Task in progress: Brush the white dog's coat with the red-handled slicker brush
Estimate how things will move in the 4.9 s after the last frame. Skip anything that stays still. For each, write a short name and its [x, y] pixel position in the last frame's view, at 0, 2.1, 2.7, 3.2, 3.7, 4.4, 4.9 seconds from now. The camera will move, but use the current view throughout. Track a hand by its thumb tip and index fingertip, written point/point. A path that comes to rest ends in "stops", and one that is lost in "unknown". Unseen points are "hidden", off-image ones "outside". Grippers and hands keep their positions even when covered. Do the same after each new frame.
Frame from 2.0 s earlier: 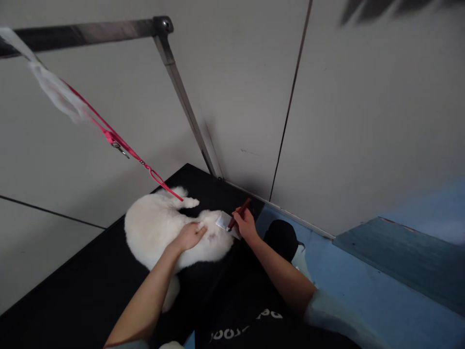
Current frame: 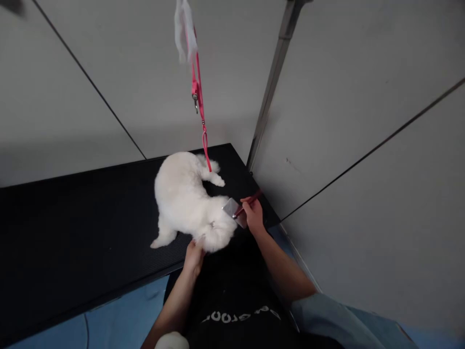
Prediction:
red-handled slicker brush: [240, 209] [239, 223] [235, 226] [236, 219] [237, 224] [246, 223] [228, 237]
left hand: [205, 232]/[203, 227] [201, 219]/[215, 211] [204, 221]/[215, 212] [204, 221]/[215, 211] [203, 221]/[213, 212] [204, 222]/[211, 213] [205, 225]/[212, 216]
right hand: [238, 203]/[239, 202] [244, 219]/[244, 217] [242, 220]/[243, 218] [238, 218]/[239, 215] [242, 222]/[243, 219] [244, 224]/[246, 220] [240, 230]/[241, 225]

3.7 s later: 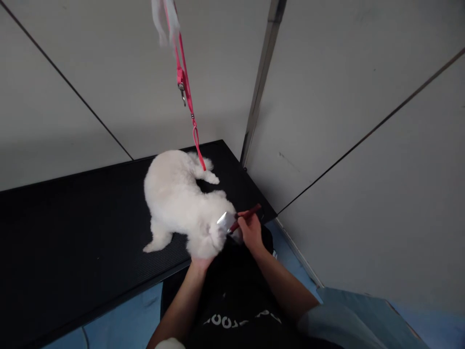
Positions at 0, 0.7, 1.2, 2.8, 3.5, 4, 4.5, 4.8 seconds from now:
red-handled slicker brush: [234, 222] [243, 220] [225, 236] [221, 275] [221, 257] [220, 274] [223, 265] [224, 275]
left hand: [198, 221]/[208, 211] [199, 223]/[207, 212] [201, 225]/[207, 216] [212, 231]/[215, 229] stops
right hand: [239, 219]/[240, 217] [241, 221]/[242, 216] [237, 227]/[238, 222] [218, 281]/[213, 277] [219, 276]/[216, 273] [220, 283]/[216, 284] [224, 279]/[220, 279] [224, 288]/[218, 289]

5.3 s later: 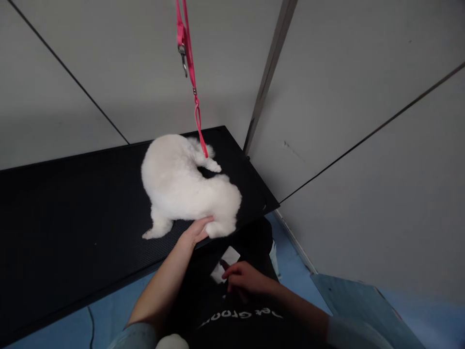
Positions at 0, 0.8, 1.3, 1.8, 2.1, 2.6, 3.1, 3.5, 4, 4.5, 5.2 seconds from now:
red-handled slicker brush: [227, 269] [221, 234] [185, 216] [155, 170] [156, 183] [160, 207] [159, 206] [157, 187] [159, 190] [162, 192] [159, 217]
small fluffy white dog: [182, 186] [183, 185] [160, 191] [140, 194] [153, 193] [155, 191] [153, 193] [150, 197] [150, 195] [151, 201] [147, 195]
left hand: [216, 217]/[219, 211] [212, 218]/[216, 216] [156, 252]/[169, 244] [155, 234]/[150, 224] [175, 245]/[178, 247] [177, 245]/[181, 246] [180, 244]/[184, 241] [180, 243]/[184, 240] [179, 245]/[183, 239] [181, 244]/[185, 237] [169, 251]/[174, 244]
right hand: [228, 276]/[221, 275] [225, 255]/[221, 256] [181, 216]/[183, 215] [146, 170]/[154, 173] [146, 184]/[150, 184] [155, 199]/[155, 196] [152, 201]/[154, 199] [151, 188]/[154, 184] unknown

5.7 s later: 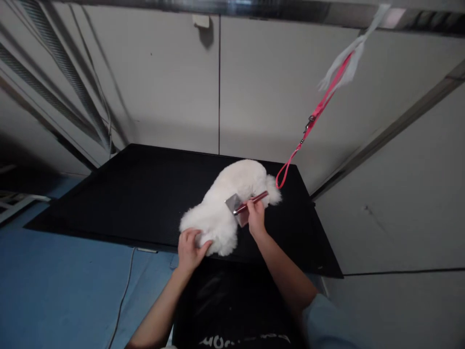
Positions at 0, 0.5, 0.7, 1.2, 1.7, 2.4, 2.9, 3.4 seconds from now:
red-handled slicker brush: [242, 207] [220, 227] [243, 211] [225, 223] [229, 229] [224, 237] [257, 226] [228, 243]
left hand: [209, 240]/[201, 234] [210, 245]/[210, 244] [209, 245]/[209, 245] [201, 243]/[202, 244] [192, 236]/[195, 234] [208, 223]/[207, 227] [206, 227]/[210, 223] [209, 244]/[211, 239]
right hand: [240, 204]/[242, 204] [231, 213]/[232, 213] [240, 211]/[241, 208] [232, 216]/[234, 215] [240, 216]/[242, 215] [242, 224]/[244, 223] [253, 222]/[254, 223] [245, 232]/[244, 233]

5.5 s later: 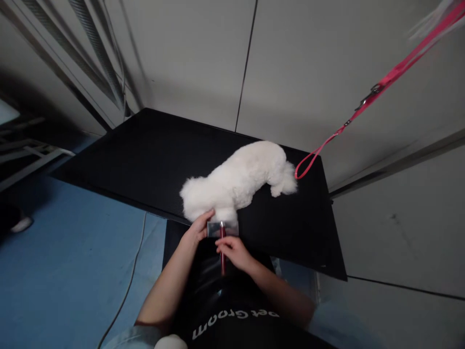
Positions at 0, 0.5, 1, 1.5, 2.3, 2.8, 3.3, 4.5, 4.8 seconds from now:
red-handled slicker brush: [222, 236] [220, 266] [220, 234] [227, 230] [229, 214] [209, 248] [214, 219] [189, 237] [182, 242]
right hand: [218, 250]/[216, 249] [217, 265]/[212, 265] [220, 254]/[217, 254] [223, 250]/[221, 251] [225, 238]/[224, 239] [210, 244]/[208, 244] [208, 239]/[207, 239] [189, 241]/[187, 243] [184, 243]/[181, 244]

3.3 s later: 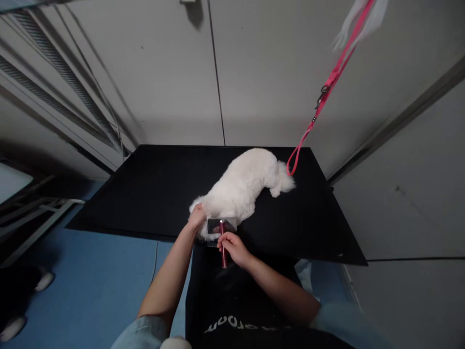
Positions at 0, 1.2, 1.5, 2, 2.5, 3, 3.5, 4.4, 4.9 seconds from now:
red-handled slicker brush: [222, 233] [202, 257] [197, 262] [224, 231] [236, 215] [212, 227] [231, 218] [222, 220] [252, 209]
left hand: [216, 210]/[215, 211] [204, 203]/[204, 207] [207, 201]/[207, 201] [218, 219]/[218, 209] [218, 207]/[218, 204] [218, 207]/[219, 203] [217, 206]/[218, 203] [216, 207]/[216, 209] [218, 206]/[215, 208]
right hand: [220, 254]/[220, 254] [203, 260]/[201, 262] [199, 263]/[196, 265] [232, 233]/[233, 232] [237, 219]/[239, 219] [230, 219]/[232, 219] [236, 217]/[239, 217] [240, 212]/[241, 213] [250, 209]/[251, 209]

